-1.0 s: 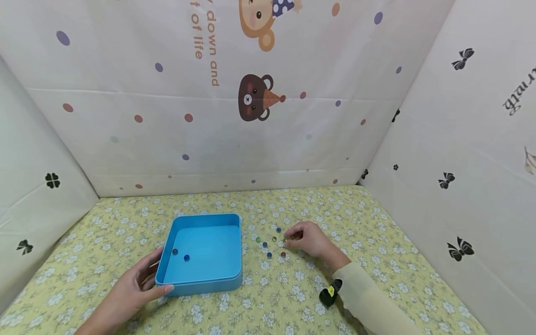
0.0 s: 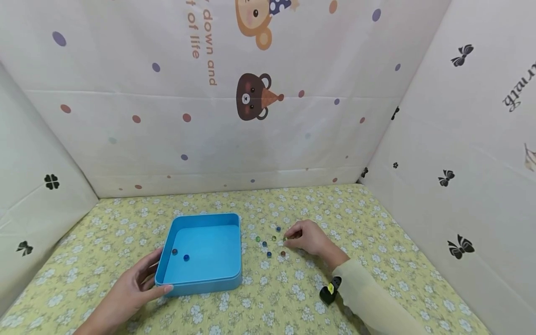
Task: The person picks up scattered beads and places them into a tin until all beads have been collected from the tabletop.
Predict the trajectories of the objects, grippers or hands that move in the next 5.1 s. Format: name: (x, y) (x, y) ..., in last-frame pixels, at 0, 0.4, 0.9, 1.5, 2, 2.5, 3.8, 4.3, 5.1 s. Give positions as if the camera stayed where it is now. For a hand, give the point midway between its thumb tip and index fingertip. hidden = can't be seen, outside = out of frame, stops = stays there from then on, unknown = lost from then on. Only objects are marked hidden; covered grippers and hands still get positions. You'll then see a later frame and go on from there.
yellow-green glass bead: (285, 238) (285, 237) (282, 236) (276, 235) (271, 234) (261, 232) (233, 228) (219, 228) (201, 231)
right hand: (285, 244) (286, 241) (283, 241) (276, 239) (271, 237) (262, 235) (231, 231) (218, 232) (198, 235)

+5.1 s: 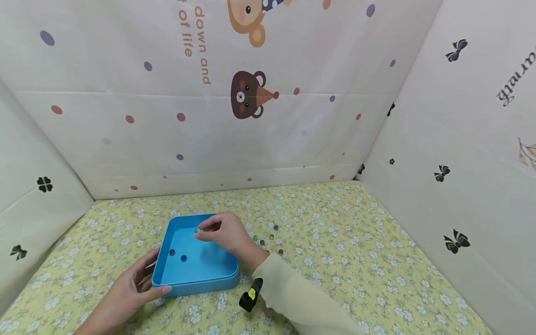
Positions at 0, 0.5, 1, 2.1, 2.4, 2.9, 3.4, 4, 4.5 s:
yellow-green glass bead: (198, 231) (193, 239) (193, 248) (191, 257) stops
right hand: (195, 235) (191, 243) (191, 252) (196, 240) (207, 234) (237, 224) (259, 218) (277, 224) (285, 236)

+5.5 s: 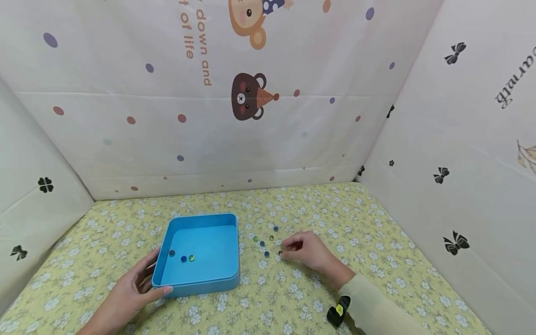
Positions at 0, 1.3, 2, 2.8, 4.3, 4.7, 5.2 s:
reddish-brown glass bead: (281, 252) (280, 252) (280, 250) (268, 245) (233, 236) (224, 233) (213, 231)
right hand: (282, 254) (280, 258) (280, 256) (269, 249) (232, 241) (222, 238) (211, 236)

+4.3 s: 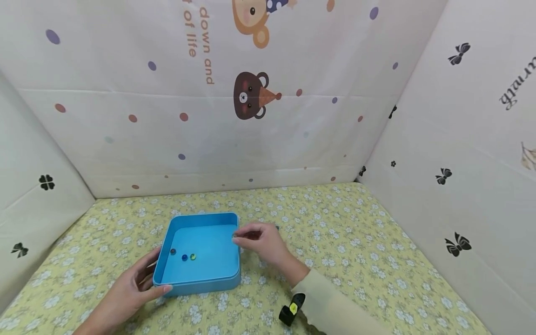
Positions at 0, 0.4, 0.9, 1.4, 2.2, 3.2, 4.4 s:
reddish-brown glass bead: (234, 235) (225, 233) (214, 230) (202, 234) (196, 241) (202, 244) (202, 244)
right hand: (233, 240) (223, 237) (212, 236) (199, 239) (194, 245) (198, 238) (252, 223)

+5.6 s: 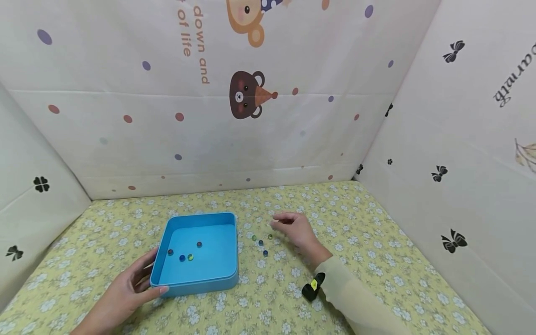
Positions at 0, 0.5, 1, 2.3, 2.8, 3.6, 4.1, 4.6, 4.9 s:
blue glass bead: (274, 227) (274, 227) (274, 226) (275, 225) (274, 225) (262, 227) (254, 228) (242, 228) (235, 229)
right hand: (273, 223) (275, 225) (275, 229) (275, 231) (274, 230) (262, 231) (254, 232) (241, 233) (234, 234)

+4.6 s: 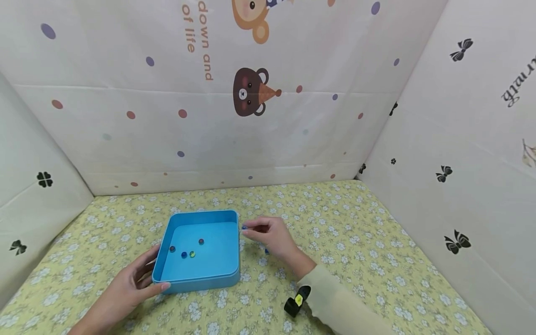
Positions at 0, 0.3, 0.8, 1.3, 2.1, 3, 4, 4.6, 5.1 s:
blue glass bead: (245, 226) (237, 227) (229, 228) (213, 233) (206, 238) (204, 246) (200, 247) stops
right hand: (243, 231) (236, 232) (226, 233) (210, 238) (203, 244) (206, 253) (211, 231) (249, 218) (267, 218)

